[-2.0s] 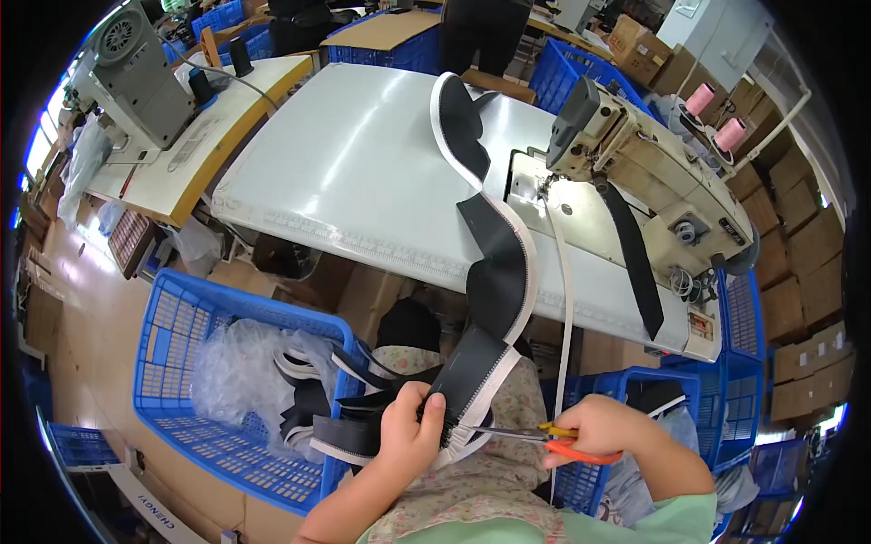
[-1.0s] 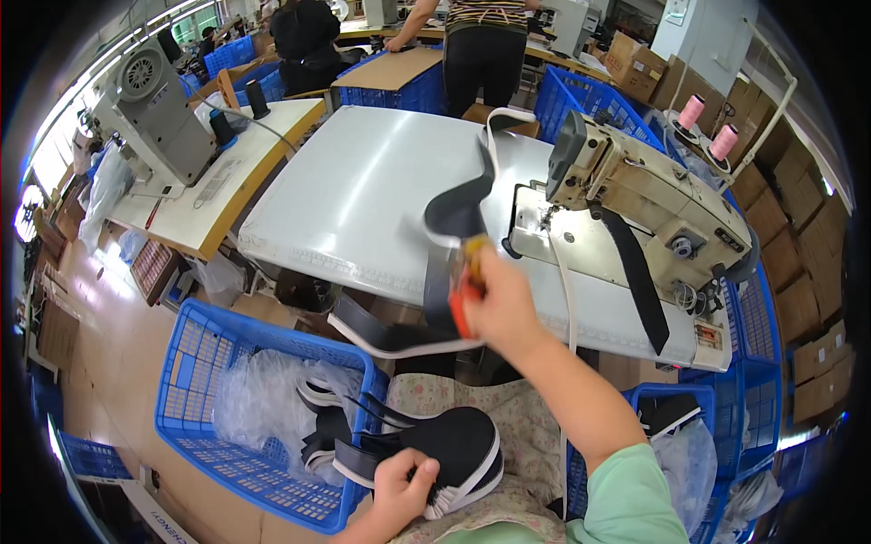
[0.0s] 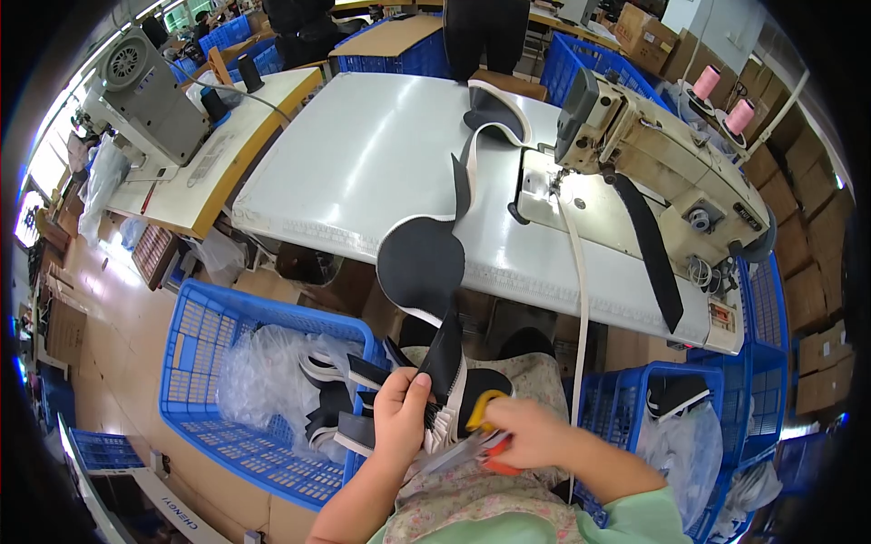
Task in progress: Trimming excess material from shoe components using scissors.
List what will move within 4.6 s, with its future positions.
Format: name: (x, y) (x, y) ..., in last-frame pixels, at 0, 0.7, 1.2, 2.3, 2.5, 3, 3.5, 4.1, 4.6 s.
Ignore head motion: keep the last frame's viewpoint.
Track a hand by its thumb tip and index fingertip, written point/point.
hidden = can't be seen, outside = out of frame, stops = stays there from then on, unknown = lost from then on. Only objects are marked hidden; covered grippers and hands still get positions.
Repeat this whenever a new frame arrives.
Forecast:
orange and yellow scissors: (474, 443) (532, 420) (540, 281) (501, 323) (495, 301) (461, 454) (495, 451) (558, 429) (566, 430)
chain of black shoe pieces with white trim: (429, 256) (443, 256) (435, 238) (492, 255) (492, 247) (511, 259) stops
stack of black shoe pieces with white trim: (435, 415) (447, 414) (444, 427) (429, 434) (433, 439) (408, 415) (415, 418) (405, 417) (404, 416)
left hand: (422, 378)/(430, 382) (442, 388)/(443, 394) (392, 397)/(403, 404) (381, 412)/(388, 429) (400, 419)/(407, 438) (434, 374)/(433, 391) (449, 382)/(448, 391) (463, 391)/(453, 401) (462, 395)/(452, 403)
right hand: (483, 458)/(493, 432) (532, 447)/(552, 436) (525, 310)/(542, 308) (487, 329)/(496, 314) (480, 306)/(492, 293) (464, 444)/(460, 435) (490, 468)/(501, 440) (559, 463)/(586, 428) (571, 458)/(603, 437)

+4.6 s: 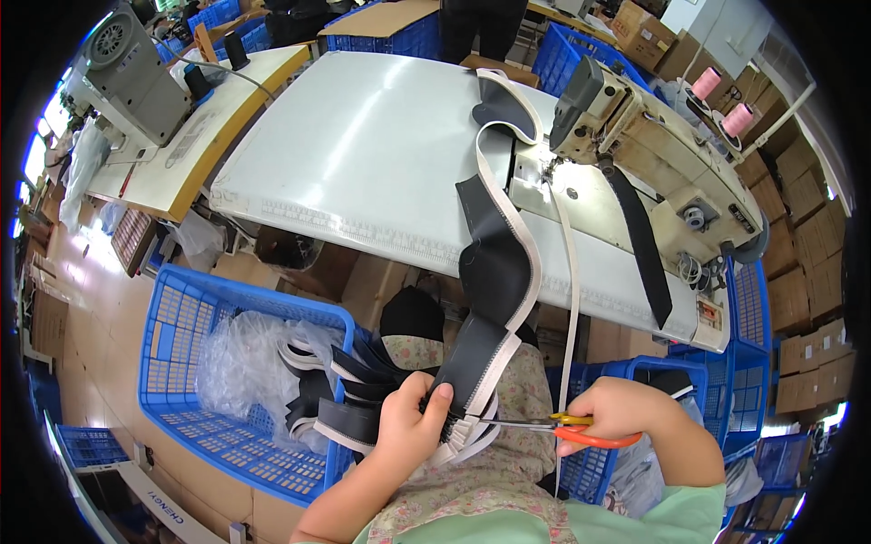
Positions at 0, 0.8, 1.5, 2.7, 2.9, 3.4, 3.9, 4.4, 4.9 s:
orange and yellow scissors: (555, 426) (480, 205) (487, 228) (469, 439) (539, 436) (523, 434) (574, 405) (450, 179) (459, 405)
chain of black shoe pieces with white trim: (497, 252) (475, 234) (475, 230) (480, 234) (486, 247) (501, 253) (481, 254) (439, 236) (503, 230)
stack of black shoe pieces with white trim: (388, 411) (410, 436) (303, 403) (302, 390) stops
stack of black shoe pieces with white trim: hidden hidden hidden hidden hidden hidden (435, 458) (407, 474) (420, 406)
left hand: (449, 390)/(438, 397) (368, 414)/(377, 428) (258, 352)/(267, 355) (411, 350)/(401, 360) (428, 383)/(412, 385) (444, 392)/(429, 393) (422, 409)/(406, 410) (369, 439)/(371, 452) (415, 352)/(422, 354)
right hand: (561, 455)/(592, 433) (479, 245)/(492, 225) (492, 253)/(495, 237) (464, 458)/(476, 423) (536, 471)/(552, 439) (522, 465)/(544, 440) (561, 432)/(583, 414) (442, 207)/(456, 204) (446, 406)/(455, 394)

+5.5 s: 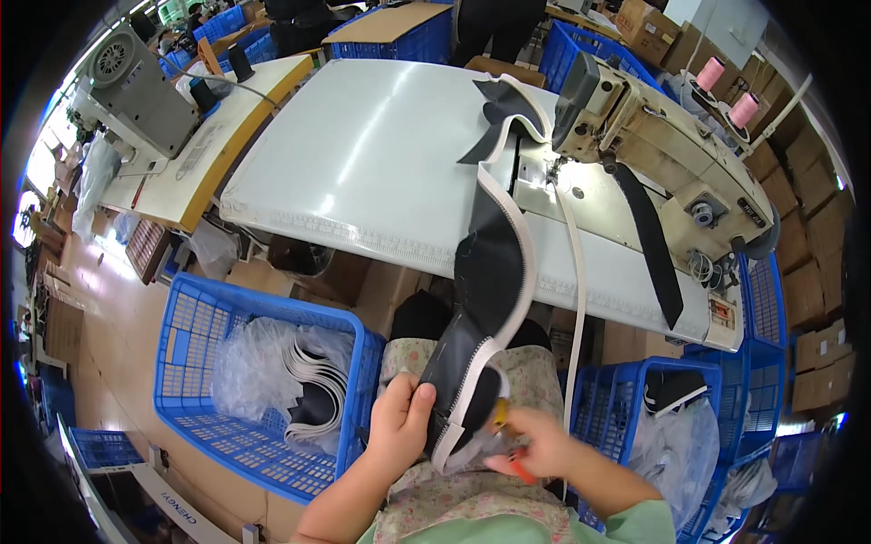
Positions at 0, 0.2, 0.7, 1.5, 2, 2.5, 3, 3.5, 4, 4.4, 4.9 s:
orange and yellow scissors: (493, 438) (553, 439) (537, 440) (479, 166) (465, 387) (454, 446) (546, 432) (532, 433) (563, 436) (506, 202) (477, 272)
chain of black shoe pieces with white trim: (495, 252) (493, 253) (501, 259) (480, 243) (493, 223) (495, 250) (491, 251) (492, 249) (491, 252) (467, 242) (454, 249)
stack of black shoe pieces with white trim: (456, 422) (454, 446) (448, 447) (419, 491) (419, 456) (416, 430) (430, 442) (431, 444) (433, 443) (436, 457) (429, 451)
left hand: (432, 386)/(428, 397) (445, 404)/(431, 407) (455, 408)/(441, 407) (418, 452)/(404, 460) (392, 408)/(403, 422) (423, 373)/(430, 387) (441, 386)/(434, 389) (448, 391)/(438, 389) (441, 392)/(431, 394) (428, 429)/(419, 432) (420, 438)/(420, 452)
right hand: (491, 466)/(499, 437) (552, 477)/(564, 441) (537, 474)/(566, 450) (475, 195)/(492, 197) (439, 375)/(452, 366) (449, 444)/(454, 427) (550, 467)/(571, 435) (535, 465)/(563, 437) (559, 460)/(585, 438) (492, 227)/(514, 226) (469, 276)/(482, 262)

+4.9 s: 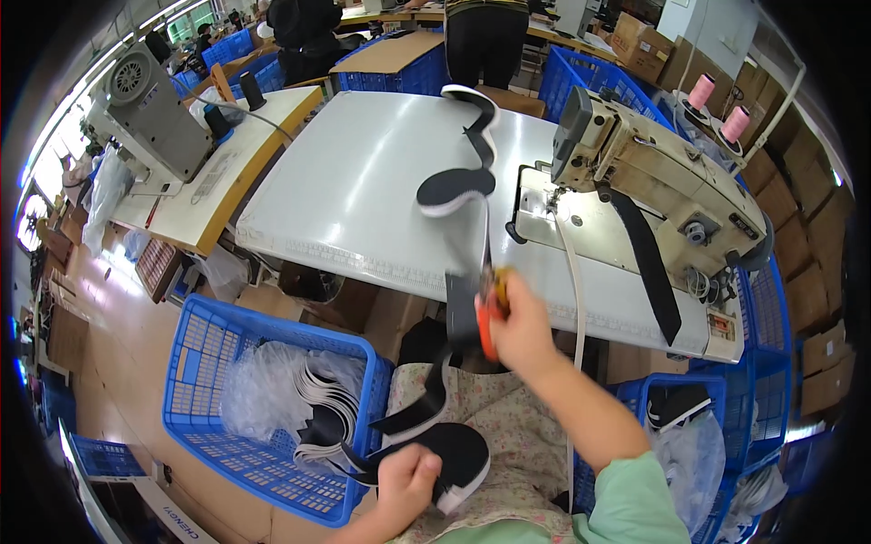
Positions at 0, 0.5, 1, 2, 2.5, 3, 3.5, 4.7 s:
orange and yellow scissors: (487, 299) (450, 458) (520, 354) (564, 438) (534, 447) (553, 272) (482, 216) (473, 421)
chain of black shoe pieces with white trim: (467, 279) (449, 267) (453, 271) (457, 286) (461, 286) (469, 260) (471, 267) (517, 294)
stack of black shoe pieces with white trim: (442, 465) (458, 422) (460, 442) (473, 447) (476, 448) (458, 470) (460, 490) (456, 453)
left hand: (434, 452)/(434, 466) (425, 377)/(440, 401) (445, 405)/(433, 407) (445, 416)/(451, 423) (446, 414)/(451, 422) (374, 419)/(394, 434) (390, 441)/(416, 467) (461, 398)/(450, 398)
right hand: (480, 304)/(492, 290) (460, 451)/(468, 437) (480, 384)/(493, 377) (568, 467)/(578, 447) (538, 471)/(552, 458) (532, 299)/(532, 295) (473, 246)/(484, 242) (486, 431)/(485, 404)

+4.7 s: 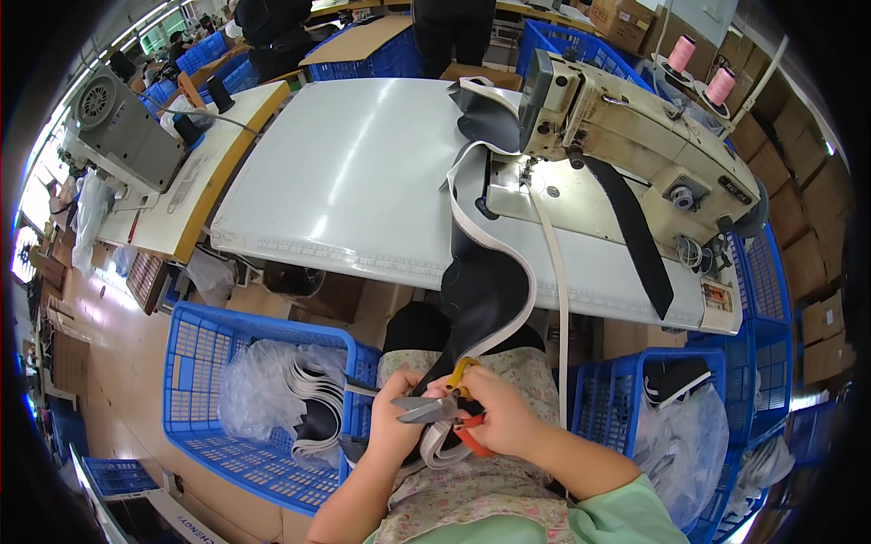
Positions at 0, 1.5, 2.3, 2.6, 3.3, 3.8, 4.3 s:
orange and yellow scissors: (446, 409) (474, 179) (444, 443) (445, 459) (540, 438) (541, 439) (592, 397)
stack of black shoe pieces with white trim: (435, 442) (445, 440) (416, 424) (431, 427) (438, 435) stops
left hand: (435, 385)/(425, 385) (414, 421)/(413, 432) (388, 391)/(402, 400) (415, 385)/(425, 394) (453, 398)/(442, 408) (457, 400)/(444, 410) (436, 412)/(426, 423)
right hand: (462, 418)/(458, 391) (476, 208)/(497, 202) (440, 442)/(444, 426) (447, 452)/(452, 442) (543, 473)/(567, 443) (541, 471)/(571, 449) (583, 425)/(603, 406)

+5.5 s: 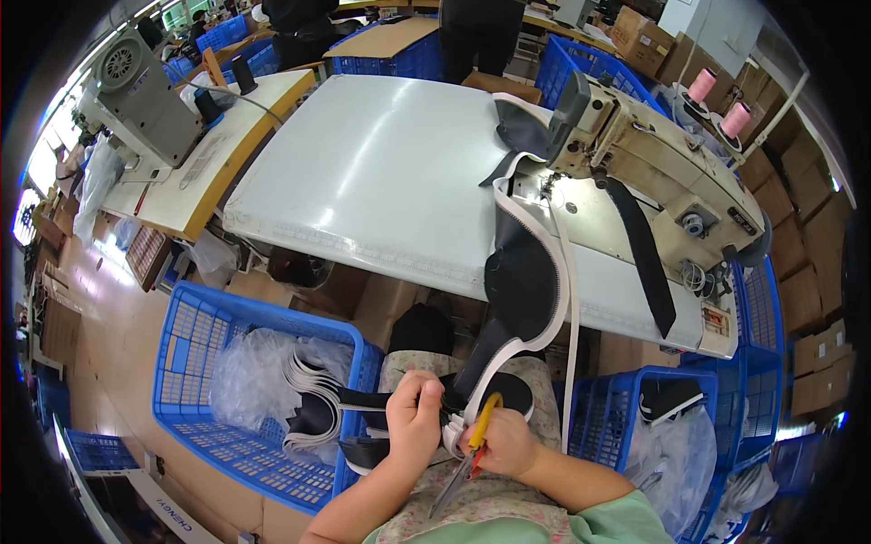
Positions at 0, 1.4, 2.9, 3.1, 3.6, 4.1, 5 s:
orange and yellow scissors: (470, 457) (549, 440) (473, 416) (469, 457) (473, 460) (554, 440) (594, 415)
chain of black shoe pieces with white trim: (524, 265) (525, 278) (518, 249) (518, 264) (518, 272) (517, 272) (511, 282)
stack of black shoe pieces with white trim: (442, 419) (454, 428) (437, 434) (443, 419) (446, 425) (457, 429) (454, 438)
left hand: (433, 381)/(438, 397) (468, 395)/(459, 398) (418, 388)/(426, 407) (439, 371)/(441, 389) (454, 378)/(455, 396) (463, 383)/(456, 398) (459, 405)/(446, 416)
right hand: (465, 441)/(471, 434) (547, 468)/(572, 449) (473, 410)/(479, 400) (470, 446)/(479, 436) (475, 452)/(484, 442) (552, 473)/(570, 446) (590, 440)/(612, 425)

